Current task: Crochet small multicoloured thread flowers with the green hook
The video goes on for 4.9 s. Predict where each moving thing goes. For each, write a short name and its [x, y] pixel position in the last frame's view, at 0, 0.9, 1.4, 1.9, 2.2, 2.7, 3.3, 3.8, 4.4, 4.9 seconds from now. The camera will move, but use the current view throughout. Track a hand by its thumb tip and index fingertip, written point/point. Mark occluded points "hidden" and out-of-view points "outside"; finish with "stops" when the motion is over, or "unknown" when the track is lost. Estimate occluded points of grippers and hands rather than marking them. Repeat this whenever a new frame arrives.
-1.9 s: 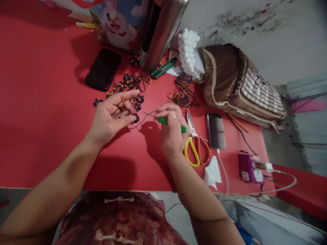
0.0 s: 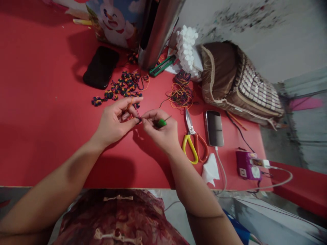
green crochet hook: [160, 122] [157, 123] [162, 120] [161, 121] [160, 119] [153, 117] [154, 140] stops
yellow and orange handled scissors: [193, 137] [193, 137] [193, 137] [193, 137] [193, 137] [193, 137] [189, 134] [195, 161] [138, 165] [139, 163]
small multicoloured crochet flower: [138, 119] [138, 118] [139, 118] [139, 118] [139, 117] [135, 110] [135, 113] [128, 125] [123, 122] [124, 122]
left hand: [140, 120]/[143, 100] [138, 119]/[149, 101] [139, 117]/[143, 101] [140, 118]/[144, 102] [140, 118]/[144, 102] [138, 114]/[138, 99] [137, 116]/[137, 100] [128, 124]/[124, 106] [125, 123]/[121, 106] [125, 123]/[120, 106]
right hand: [141, 120]/[142, 119] [143, 122]/[143, 120] [143, 119]/[144, 111] [146, 119]/[146, 116] [142, 118]/[143, 117] [148, 120]/[145, 115] [192, 144]/[191, 134] [179, 169]/[181, 149] [132, 169]/[126, 159] [132, 166]/[126, 158]

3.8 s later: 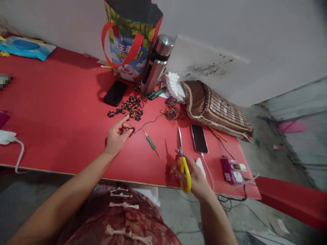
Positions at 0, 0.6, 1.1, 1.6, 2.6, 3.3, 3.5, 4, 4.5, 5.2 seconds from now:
yellow and orange handled scissors: [182, 159] [139, 156] [140, 155] [140, 155] [139, 154] [161, 154] [172, 142] stops
small multicoloured crochet flower: [132, 130] [129, 127] [130, 128] [130, 128] [130, 128] [130, 127] [130, 127] [138, 124] stops
left hand: [133, 129]/[131, 117] [131, 128]/[128, 117] [131, 128]/[128, 116] [130, 129]/[129, 117] [131, 129]/[130, 117] [131, 127]/[126, 114] [131, 126]/[126, 115] [139, 126]/[140, 112] stops
right hand: [171, 165]/[173, 152] [135, 157]/[130, 155] [135, 155]/[130, 154] [135, 153]/[130, 155] [135, 151]/[130, 155] [152, 154]/[154, 148] [174, 148]/[174, 139] [140, 124]/[139, 124] [138, 125]/[139, 127] [139, 124]/[140, 128]

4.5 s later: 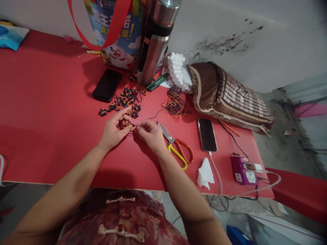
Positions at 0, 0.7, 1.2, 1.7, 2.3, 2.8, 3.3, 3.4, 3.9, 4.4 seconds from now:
short orange thread piece: hidden hidden [130, 130] [121, 126] [109, 121] stops
right hand: [134, 126]/[136, 128] [135, 125]/[137, 128] [132, 125]/[134, 126] [138, 122]/[138, 125] [130, 128]/[133, 127] [138, 124]/[137, 128] [139, 123]/[138, 127] [138, 123]/[137, 127] [136, 127]/[139, 131] [140, 124]/[142, 120]

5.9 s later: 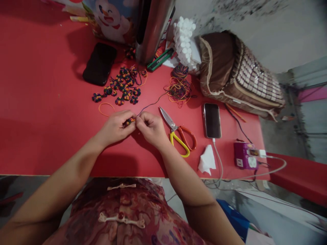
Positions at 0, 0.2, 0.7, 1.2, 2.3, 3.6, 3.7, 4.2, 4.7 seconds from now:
small multicoloured crochet flower: [130, 122] [129, 123] [130, 119] [135, 111] [136, 113] [132, 111] stops
left hand: [134, 122]/[133, 125] [135, 122]/[128, 128] [131, 116]/[140, 110] [134, 115]/[135, 100] [136, 115]/[133, 111] [133, 112]/[127, 112] stops
right hand: [135, 118]/[143, 127] [134, 120]/[144, 129] [131, 112]/[136, 118] [136, 114]/[141, 111] [136, 115]/[140, 102] [137, 116]/[137, 113] [136, 117]/[136, 111] [134, 119]/[130, 118] [135, 117]/[136, 119]

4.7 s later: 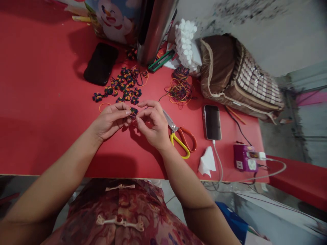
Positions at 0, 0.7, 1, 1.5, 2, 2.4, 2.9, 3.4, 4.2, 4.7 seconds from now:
right hand: [136, 118]/[137, 120] [138, 120]/[140, 123] [138, 119]/[140, 122] [139, 118]/[141, 122] [137, 119]/[138, 123] [136, 119]/[137, 122] [141, 115]/[142, 119] [137, 118]/[139, 121] [141, 116]/[140, 119] [146, 106]/[147, 112]

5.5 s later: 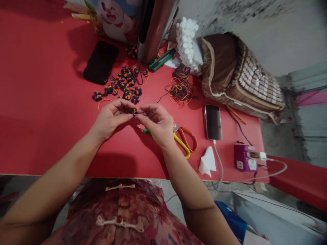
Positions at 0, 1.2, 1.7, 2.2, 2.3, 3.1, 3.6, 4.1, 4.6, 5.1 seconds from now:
left hand: [137, 116]/[133, 108] [136, 115]/[133, 107] [134, 116]/[133, 104] [134, 116]/[133, 101] [135, 116]/[133, 101] [135, 116]/[133, 103] [135, 115]/[133, 105] [136, 113]/[136, 106] [138, 116]/[140, 105] [135, 112]/[136, 113]
right hand: [135, 116]/[140, 109] [137, 117]/[136, 106] [134, 118]/[133, 106] [133, 116]/[132, 114] [133, 115]/[132, 115] [139, 113]/[136, 115] [137, 113]/[135, 114] [137, 111]/[137, 112] [137, 108]/[140, 113] [136, 110]/[136, 114]

